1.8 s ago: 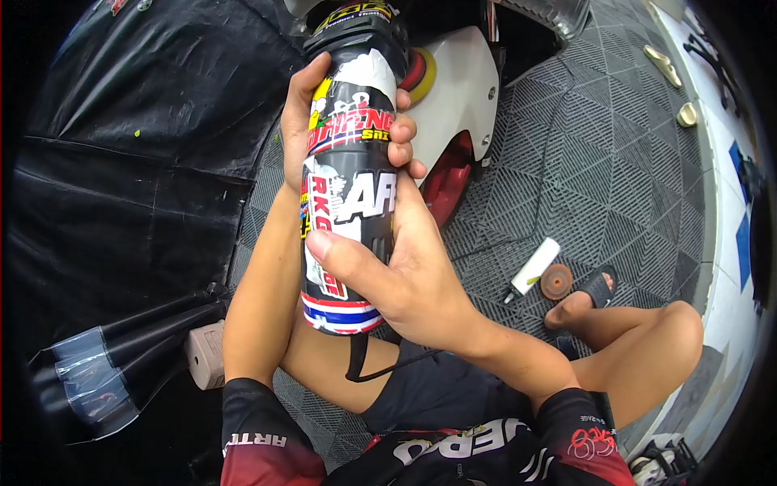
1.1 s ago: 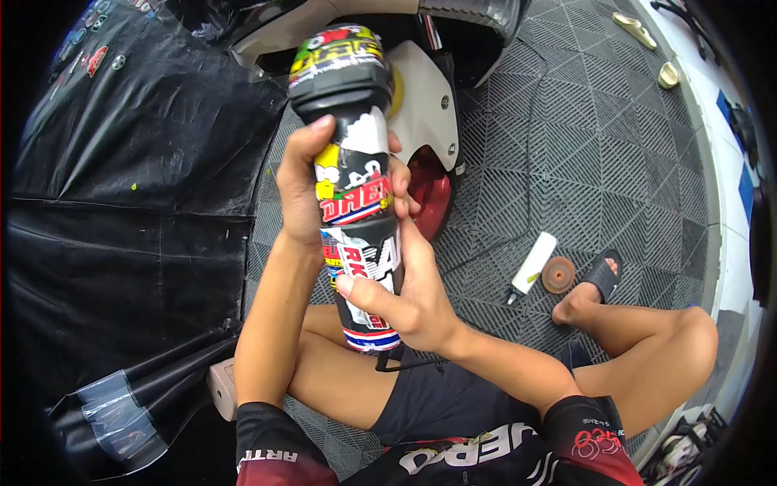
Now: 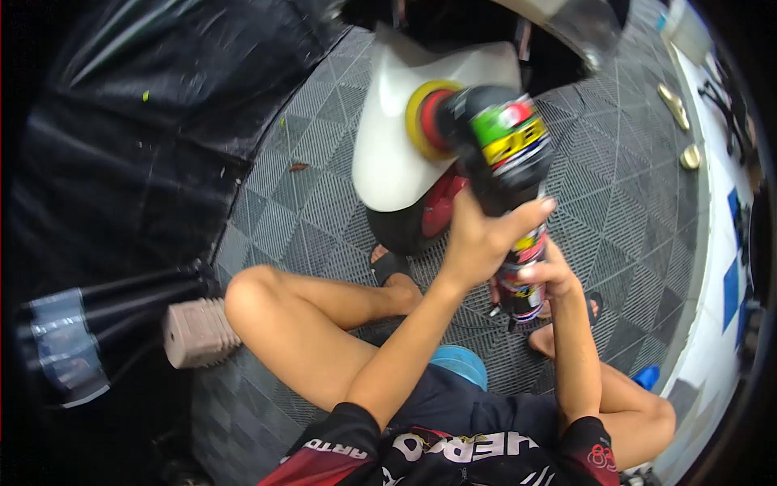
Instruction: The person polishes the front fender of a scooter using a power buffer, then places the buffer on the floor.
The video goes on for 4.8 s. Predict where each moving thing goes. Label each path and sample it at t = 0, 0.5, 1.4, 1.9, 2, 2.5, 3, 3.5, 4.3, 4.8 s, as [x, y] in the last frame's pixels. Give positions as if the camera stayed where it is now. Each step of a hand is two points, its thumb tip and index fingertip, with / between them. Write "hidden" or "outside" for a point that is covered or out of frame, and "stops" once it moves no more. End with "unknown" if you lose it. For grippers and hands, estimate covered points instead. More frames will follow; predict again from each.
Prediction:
sticker-covered power buffer with yellow pad: [504, 176] [451, 227] [487, 246] [414, 149] [400, 136] [362, 205] [348, 74] [345, 195] [476, 170] [535, 218]
left hand: [541, 207]/[535, 194] [492, 255]/[482, 229] [530, 305]/[522, 258] [336, 184]/[371, 149] [321, 173]/[358, 143] [302, 212]/[353, 179] [279, 82]/[312, 63] [298, 210]/[324, 183] [391, 209]/[415, 175] [510, 270]/[494, 206]
right hand: [522, 276]/[496, 229] [495, 322]/[490, 239] [493, 350]/[511, 253] [411, 283]/[486, 227] [398, 282]/[480, 227] [332, 314]/[425, 209] [337, 69]/[385, 154] [306, 268]/[410, 208] [507, 300]/[548, 226] [569, 317]/[569, 246]

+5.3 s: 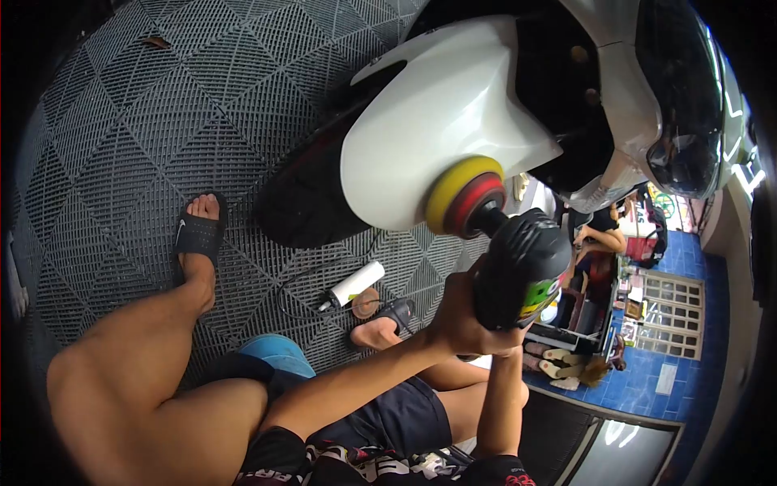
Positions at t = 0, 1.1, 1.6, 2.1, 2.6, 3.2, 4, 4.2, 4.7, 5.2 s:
sticker-covered power buffer with yellow pad: [516, 270] [434, 290] [476, 285] [434, 193] [504, 263] [450, 281] [506, 345] [466, 322] [333, 269] [316, 267]
left hand: [526, 324]/[519, 268] [484, 363]/[494, 292] [511, 353]/[510, 301] [397, 191]/[495, 197] [551, 318]/[548, 283] [475, 331]/[479, 292] [523, 389]/[524, 352] [459, 351]/[456, 310] [337, 287]/[333, 257] [323, 282]/[319, 251]
right hand: [472, 334]/[467, 282] [490, 398]/[473, 313] [522, 387]/[491, 307] [457, 413]/[475, 286] [509, 379]/[476, 306] [474, 371]/[459, 299] [479, 395]/[452, 357] [471, 419]/[478, 384] [462, 423]/[466, 402] [456, 422]/[461, 396]

